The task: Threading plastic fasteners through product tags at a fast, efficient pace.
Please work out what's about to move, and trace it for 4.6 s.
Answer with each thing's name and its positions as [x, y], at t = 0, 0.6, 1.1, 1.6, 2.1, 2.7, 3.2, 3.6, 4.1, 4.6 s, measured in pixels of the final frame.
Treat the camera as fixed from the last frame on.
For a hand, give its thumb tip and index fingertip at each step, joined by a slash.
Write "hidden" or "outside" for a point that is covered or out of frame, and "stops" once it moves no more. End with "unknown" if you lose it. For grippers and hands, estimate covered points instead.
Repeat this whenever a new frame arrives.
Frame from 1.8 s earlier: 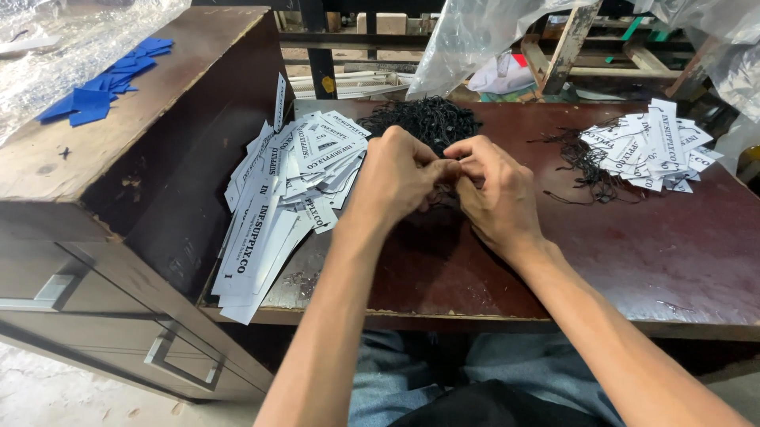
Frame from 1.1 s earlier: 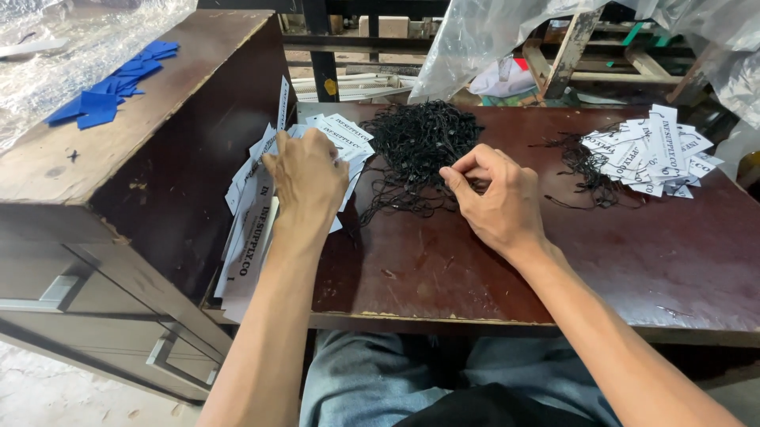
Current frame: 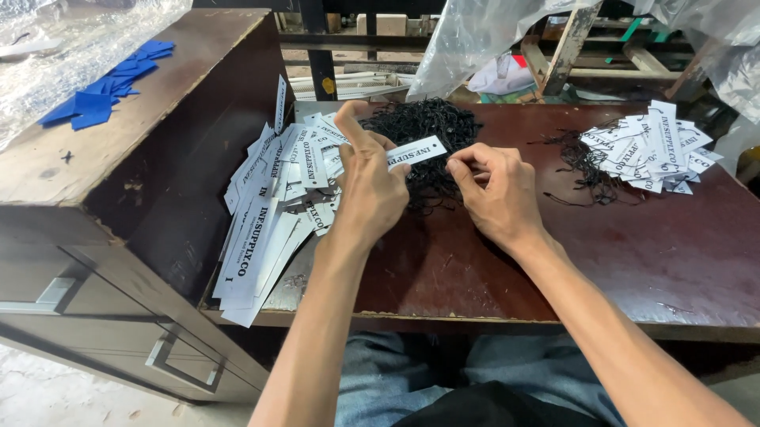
white printed product tag: [411, 153] [455, 141] [456, 156] [460, 145] [463, 152] [465, 149] [458, 149] [451, 156] [444, 163] [428, 153]
black string tag fastener: [451, 163] [462, 159] hidden hidden hidden hidden [462, 149] [453, 154] [453, 157] [429, 145]
left hand: [397, 171]/[367, 111] [436, 177]/[453, 137] [435, 185]/[459, 151] [429, 195]/[449, 154] [435, 192]/[460, 154] [437, 196]/[459, 147] [449, 158]/[457, 150] [437, 164]/[450, 153] [439, 161]/[442, 149] [422, 153]/[422, 149]
right hand: [449, 159]/[450, 162] [453, 171]/[453, 165] [458, 166]/[456, 156] [452, 162]/[458, 152] [456, 166]/[461, 157] [466, 158]/[469, 149] [458, 158]/[462, 151] [456, 163]/[461, 158] [450, 161]/[454, 156] [443, 162]/[457, 164]

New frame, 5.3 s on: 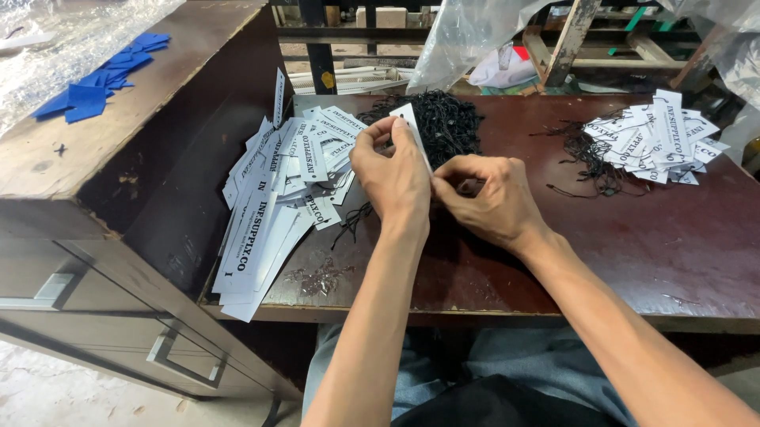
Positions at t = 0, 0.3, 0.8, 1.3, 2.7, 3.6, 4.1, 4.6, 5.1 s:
white printed product tag: [412, 136] [433, 134] [438, 136] [445, 132] [448, 127] [474, 115] [529, 111] [678, 109] [665, 116]
black string tag fastener: [397, 120] [409, 106] [404, 126] [421, 122] [418, 127] [446, 113] hidden hidden hidden
left hand: [402, 128]/[400, 128] [374, 127]/[372, 123] [377, 156]/[380, 153] [354, 154]/[352, 152] [421, 187]/[422, 183] [429, 193]/[438, 186] [409, 164]/[412, 179] [412, 172]/[413, 196] [413, 175]/[412, 204]
right hand: [428, 180]/[430, 178] [447, 162]/[450, 171] [460, 155]/[456, 159] [469, 154]/[463, 161] [477, 134]/[475, 129] [499, 130]/[496, 127] [556, 129]/[558, 122] [687, 121]/[693, 126] [671, 129]/[685, 127]

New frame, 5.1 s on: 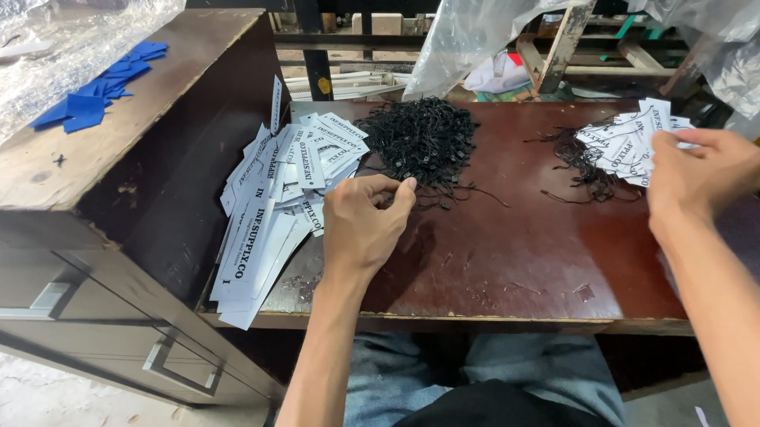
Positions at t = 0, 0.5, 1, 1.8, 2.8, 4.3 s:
black string tag fastener: hidden hidden hidden [455, 155] [432, 192] [420, 162]
left hand: [411, 181]/[410, 209] [401, 184]/[405, 191] [404, 184]/[407, 192] [415, 183]/[421, 189] [404, 151]/[411, 155] [419, 166]/[431, 170]
right hand: [662, 135]/[675, 133] [457, 173]/[456, 161] [431, 169]/[420, 159] [448, 144]/[454, 134] [437, 196]/[444, 191] [413, 172]/[417, 168]

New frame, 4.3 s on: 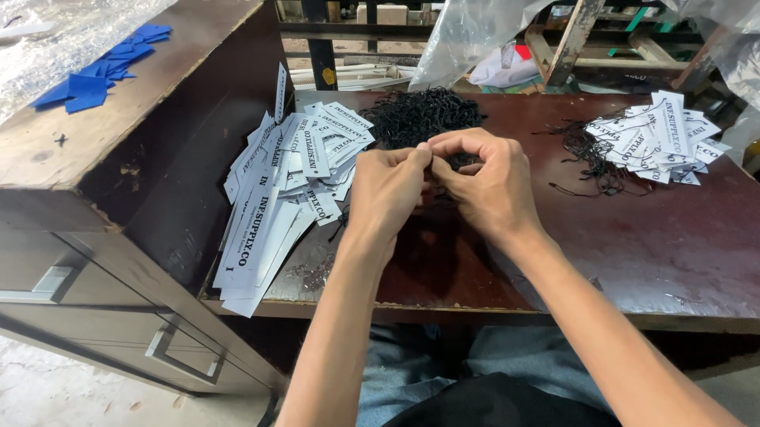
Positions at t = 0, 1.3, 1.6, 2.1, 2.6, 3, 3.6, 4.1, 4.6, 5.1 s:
white printed product tag: [313, 148] [336, 124] [392, 130] [413, 138] [424, 142] [431, 151] [447, 145] [460, 142] [470, 145] [475, 135]
black string tag fastener: [429, 152] [451, 166] [454, 169] [441, 171] [445, 174] [446, 175] [442, 174] [436, 183] [432, 178] [425, 141]
left hand: [427, 155]/[439, 161] [355, 163]/[343, 147] [409, 162]/[408, 148] [431, 162]/[428, 150] [429, 173]/[428, 158] [433, 180]/[447, 171] [436, 172]/[445, 164] [431, 170]/[441, 170] [424, 172]/[435, 169] [388, 149]/[395, 148]
right hand: [421, 162]/[425, 157] [453, 163]/[453, 158] [457, 163]/[458, 160] [444, 175]/[449, 171] [440, 179]/[448, 176] [445, 173]/[451, 169] [446, 173]/[444, 171] [445, 165]/[496, 107] [494, 142]/[507, 136] [488, 147]/[502, 138]

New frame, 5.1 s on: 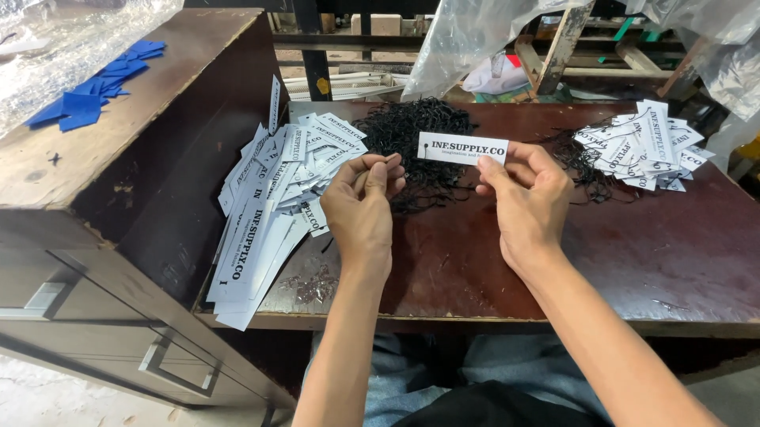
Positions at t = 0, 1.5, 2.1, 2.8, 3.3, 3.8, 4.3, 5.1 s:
white printed product tag: [463, 148] [482, 133] [625, 124] [633, 135] [639, 145] stops
black string tag fastener: [416, 153] [474, 106] [629, 100] hidden hidden hidden hidden hidden
black string tag fastener: hidden hidden hidden hidden [426, 196] [439, 183] [437, 187] [463, 187]
left hand: [380, 162]/[387, 160] [417, 174]/[419, 167] [417, 179]/[422, 163] [418, 176]/[429, 173] [394, 177]/[404, 167] [425, 172]/[439, 191] [418, 174]/[419, 163] [371, 158]/[370, 149]
right hand: [477, 158]/[491, 149] [491, 158]/[501, 159] [622, 152]/[634, 149] [584, 138]/[594, 157] [447, 192]/[435, 186] [445, 183]/[449, 186] [446, 197]/[451, 195] [483, 183]/[487, 188]

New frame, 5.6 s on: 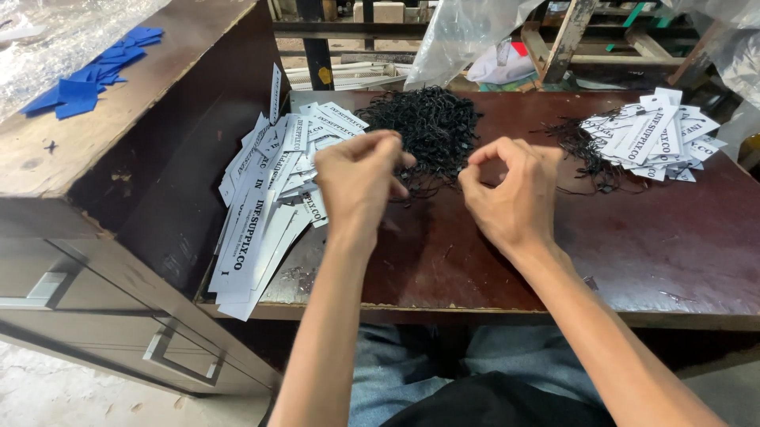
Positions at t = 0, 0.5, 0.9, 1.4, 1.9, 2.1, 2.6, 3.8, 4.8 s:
white printed product tag: [296, 134] [296, 134] [312, 131] [332, 128] [352, 124] [394, 144] [426, 150] [439, 174] [440, 179]
left hand: [393, 147]/[398, 137] [443, 177]/[454, 165] [329, 138]/[322, 119] [297, 147]/[301, 154] [315, 140]/[326, 134] [369, 165]/[371, 147] [415, 184]/[414, 178] [458, 167]/[445, 155] [453, 187]/[447, 169]
right hand: [473, 168]/[475, 170] [451, 157]/[456, 163] [460, 156]/[462, 164] [453, 157]/[466, 156] [457, 156]/[470, 158] [462, 154]/[469, 157] [462, 171]/[461, 161] [463, 169]/[468, 150] [465, 170]/[464, 151]

